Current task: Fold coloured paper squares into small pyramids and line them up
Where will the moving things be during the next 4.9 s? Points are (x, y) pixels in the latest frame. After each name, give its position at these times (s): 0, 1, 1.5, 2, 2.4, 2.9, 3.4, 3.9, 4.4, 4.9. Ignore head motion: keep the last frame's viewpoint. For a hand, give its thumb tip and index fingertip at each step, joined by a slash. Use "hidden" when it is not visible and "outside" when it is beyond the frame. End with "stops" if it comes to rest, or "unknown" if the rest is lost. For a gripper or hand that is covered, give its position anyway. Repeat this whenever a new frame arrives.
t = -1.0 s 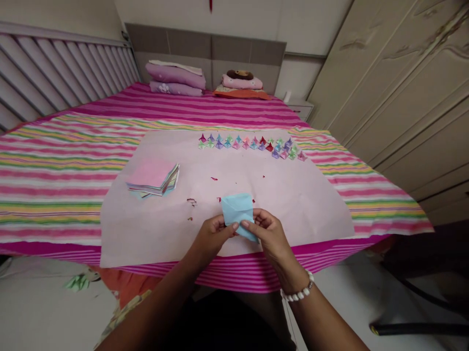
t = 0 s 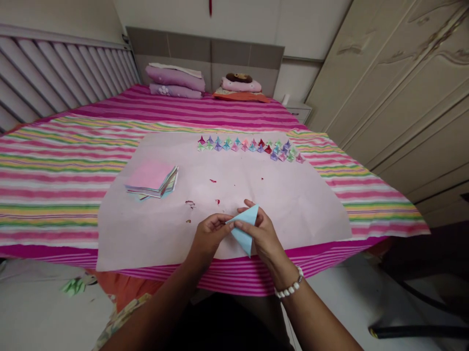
light blue origami paper: (245, 227) (237, 227) (240, 223) (236, 224) (238, 221) (243, 207) (240, 209) stops
left hand: (236, 223)/(233, 220) (231, 219)/(232, 218) (235, 216)/(233, 214) (235, 224)/(237, 208) (233, 219)/(237, 215) (235, 202)/(239, 209) (240, 215)/(233, 203) (235, 218)/(232, 208) stops
right hand: (236, 222)/(243, 205) (243, 215)/(240, 213) (237, 218)/(237, 214) (240, 219)/(234, 216) (243, 216)/(241, 214) (243, 214)/(248, 215) (242, 213)/(246, 218) (241, 218)/(243, 219) (241, 217)/(242, 216) (240, 217)/(242, 214)

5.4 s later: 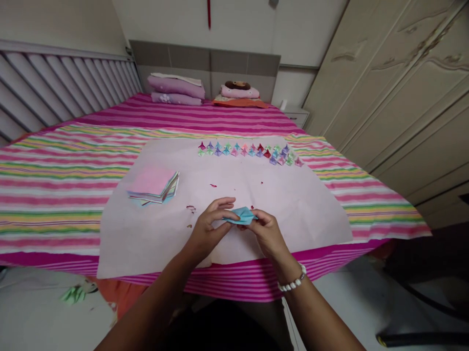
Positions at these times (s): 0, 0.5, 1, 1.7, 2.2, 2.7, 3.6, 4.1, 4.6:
light blue origami paper: (242, 215) (240, 215) (242, 213) (243, 218) (239, 216) (239, 218) (239, 225) (244, 217) (243, 220)
right hand: (242, 220)/(242, 217) (248, 218)/(244, 221) (242, 217)/(245, 221) (243, 220)/(249, 217) (242, 221)/(245, 211) (241, 221)/(241, 211) (243, 219)/(245, 223) (248, 213)/(249, 217) (249, 213)/(248, 218)

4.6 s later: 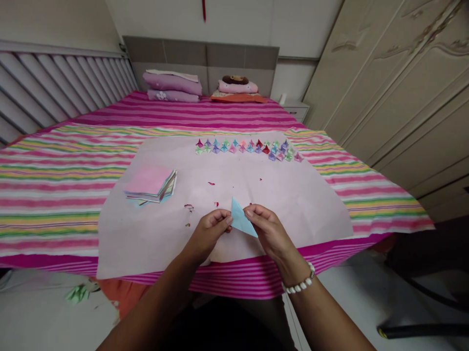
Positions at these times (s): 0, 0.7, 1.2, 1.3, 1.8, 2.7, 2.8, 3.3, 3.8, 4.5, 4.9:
left hand: (233, 217)/(234, 220) (234, 218)/(230, 217) (236, 217)/(235, 211) (234, 217)/(233, 211) (234, 227)/(247, 214) (240, 211)/(238, 216) (239, 210)/(237, 217) (234, 202)/(233, 214) (233, 217)/(229, 213) (235, 218)/(237, 214) (237, 216)/(238, 216)
right hand: (245, 211)/(245, 217) (239, 217)/(239, 214) (244, 215)/(238, 215) (245, 215)/(239, 214) (244, 212)/(244, 211) (236, 219)/(239, 219) (234, 221)/(239, 223) (232, 224)/(234, 232) (234, 222)/(233, 220) (240, 218)/(242, 213) (245, 219)/(243, 215)

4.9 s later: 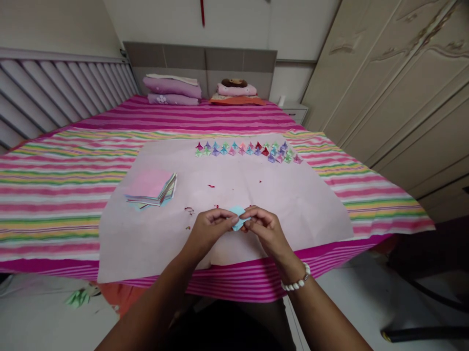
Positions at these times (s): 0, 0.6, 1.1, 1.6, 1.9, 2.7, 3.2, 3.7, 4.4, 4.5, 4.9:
left hand: (237, 219)/(238, 219) (233, 218)/(236, 212) (235, 220)/(239, 216) (232, 214)/(230, 217) (232, 213)/(234, 211) (235, 218)/(236, 217) (240, 218)/(233, 207) (234, 222)/(244, 216) (238, 213)/(235, 204) (239, 211)/(236, 213) (232, 207)/(232, 216)
right hand: (245, 221)/(243, 218) (240, 220)/(243, 211) (238, 219)/(235, 215) (239, 218)/(240, 220) (241, 216)/(245, 220) (243, 215)/(240, 215) (241, 217)/(238, 216) (243, 216)/(241, 212) (235, 219)/(239, 224) (233, 221)/(237, 226) (230, 221)/(236, 231)

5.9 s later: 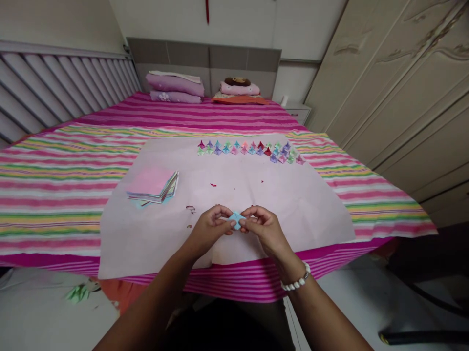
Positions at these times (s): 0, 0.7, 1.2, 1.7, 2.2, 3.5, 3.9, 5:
light blue origami paper: (237, 219) (237, 221) (238, 218) (237, 214) (239, 216) (237, 217) (238, 222) (232, 210)
left hand: (239, 222)/(233, 218) (236, 219)/(237, 217) (240, 218)/(237, 219) (242, 219)/(238, 216) (237, 216)/(238, 223) (236, 218)/(239, 218) (239, 222)/(236, 225) (232, 205)/(228, 211)
right hand: (239, 220)/(243, 216) (239, 218)/(241, 216) (242, 219)/(240, 218) (239, 219)/(244, 205) (240, 219)/(243, 219) (238, 220)/(241, 211) (240, 219)/(243, 224) (239, 213)/(237, 204)

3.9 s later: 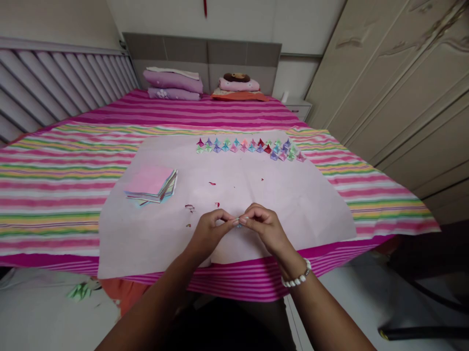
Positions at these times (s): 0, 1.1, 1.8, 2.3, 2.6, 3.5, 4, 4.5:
light blue origami paper: (237, 221) (232, 209) (230, 196) stops
left hand: (238, 221)/(235, 224) (231, 204)/(227, 210) (230, 197)/(230, 195) (229, 198)/(232, 198) (228, 196)/(229, 197) (224, 198)/(230, 197) (228, 198)/(233, 197) (231, 197)/(235, 197)
right hand: (239, 218)/(242, 223) (239, 212)/(237, 203) (234, 196)/(233, 196) (235, 198)/(232, 198) (237, 197)/(234, 197) (240, 198)/(235, 197) stops

